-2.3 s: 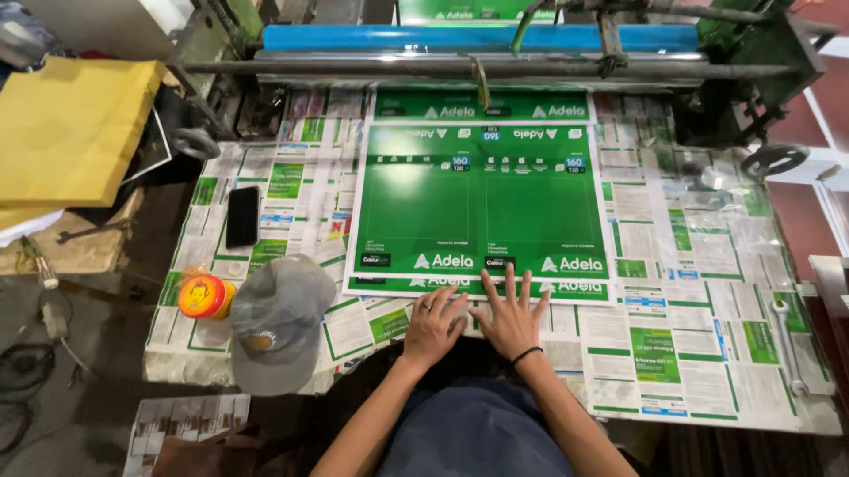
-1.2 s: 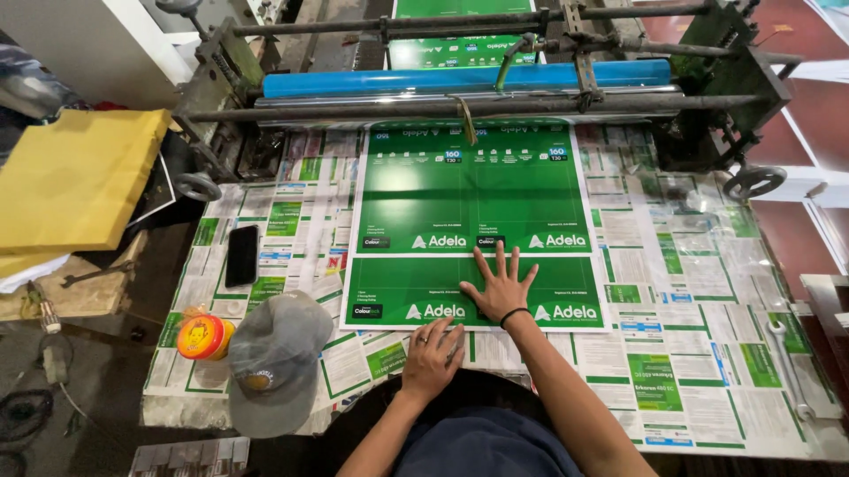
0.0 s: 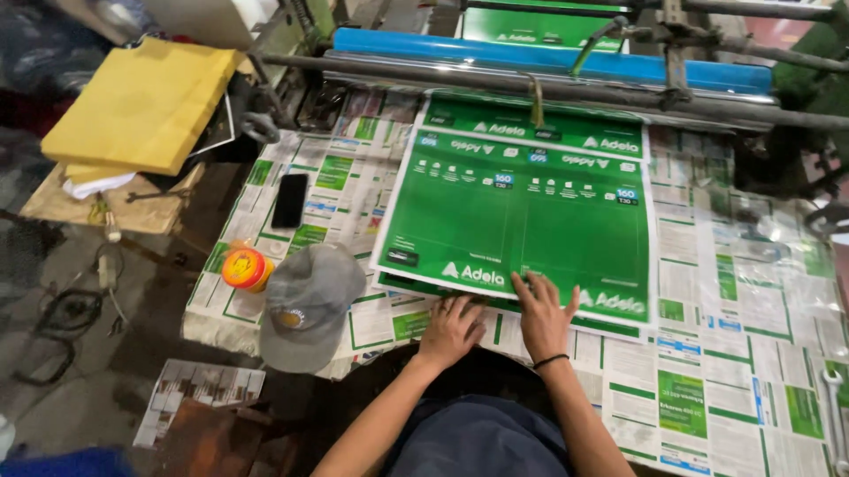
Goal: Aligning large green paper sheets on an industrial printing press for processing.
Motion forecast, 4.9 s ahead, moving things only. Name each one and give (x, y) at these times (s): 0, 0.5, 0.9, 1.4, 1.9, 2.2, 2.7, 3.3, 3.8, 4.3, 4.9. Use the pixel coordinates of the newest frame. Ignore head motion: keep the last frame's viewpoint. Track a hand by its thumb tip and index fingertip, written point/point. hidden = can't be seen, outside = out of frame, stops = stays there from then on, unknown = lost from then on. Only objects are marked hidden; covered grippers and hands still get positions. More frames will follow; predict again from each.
green Adela printed sheet: (517, 219) (516, 209) (498, 202) (504, 186) (532, 130) (532, 130) (532, 130) hidden hidden hidden hidden
green Adela printed sheet: (491, 302) (491, 302) (491, 302) (491, 302) (514, 247) (528, 221) (520, 210) (520, 182) (512, 165) (466, 123) (466, 123)
green Adela printed sheet: hidden hidden hidden hidden hidden (502, 279) (502, 279) (502, 279) (502, 279) (459, 234) (459, 196)
left hand: (482, 327)/(483, 302) (482, 327)/(482, 303) (478, 333)/(477, 308) (475, 334)/(477, 309) (472, 313)/(478, 299) (482, 330)/(489, 313) (484, 334)/(485, 309) (484, 332)/(484, 309) (471, 326)/(469, 299) (449, 311)/(461, 303) (455, 348)/(466, 323)
right hand: (529, 297)/(516, 275) (493, 318)/(508, 282) (492, 292)/(507, 258) (493, 256)/(509, 225) (498, 329)/(511, 291) (546, 290)/(527, 270) (494, 328)/(510, 292) (493, 299)/(511, 263) (493, 261)/(511, 229) (482, 334)/(490, 298) (504, 315)/(507, 287)

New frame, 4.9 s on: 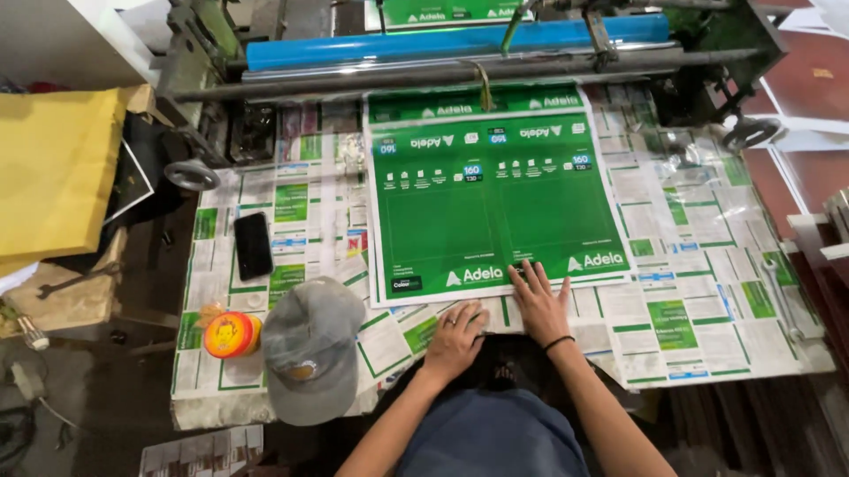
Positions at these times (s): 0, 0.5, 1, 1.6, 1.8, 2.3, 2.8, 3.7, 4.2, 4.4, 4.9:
green Adela printed sheet: (491, 201) (519, 175) (534, 150) (528, 125) (525, 99) (525, 99) (525, 99) hidden hidden hidden hidden
green Adela printed sheet: hidden (551, 251) (551, 251) (551, 251) (545, 219) (552, 180) (519, 187) (503, 172) (499, 153) (498, 147) (502, 112)
green Adela printed sheet: hidden hidden hidden hidden hidden (539, 256) (539, 256) (539, 256) (539, 256) (539, 256) (537, 202)
left hand: (481, 340)/(485, 314) (491, 332)/(488, 309) (483, 307)/(479, 283) (478, 302)/(474, 286) (474, 300)/(472, 286) (488, 310)/(491, 292) (491, 329)/(495, 312) (493, 324)/(487, 295) (482, 311)/(482, 295) (480, 311)/(481, 293) (492, 314)/(497, 299)
right hand: (514, 294)/(510, 267) (504, 295)/(512, 257) (492, 269)/(505, 232) (485, 248)/(499, 210) (494, 317)/(496, 267) (540, 252)/(529, 242) (524, 286)/(521, 280) (499, 295)/(503, 260) (492, 262)/(500, 226) (491, 249)/(501, 212) (546, 261)/(526, 244)

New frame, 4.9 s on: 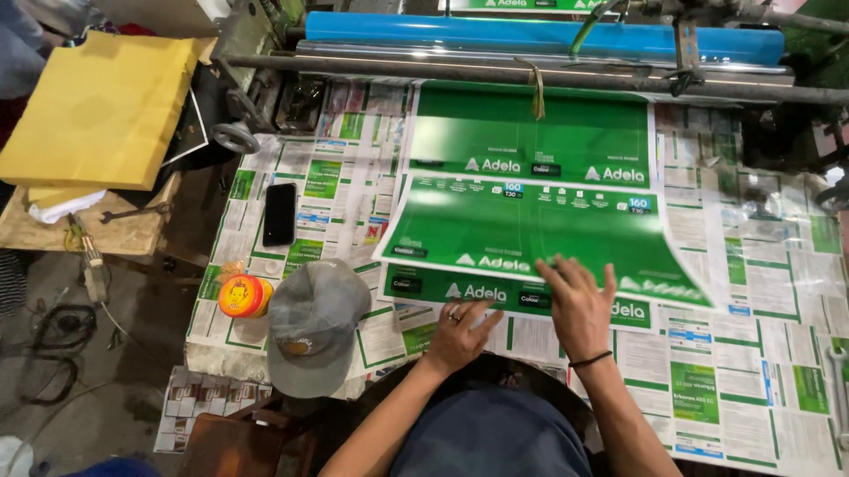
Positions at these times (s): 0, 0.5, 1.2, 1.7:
green Adela printed sheet: (531, 232) (531, 215) (526, 181) (522, 162)
right hand: (557, 285)/(539, 264) (510, 315)/(525, 282) (507, 306)/(521, 269) (504, 271)/(521, 235)

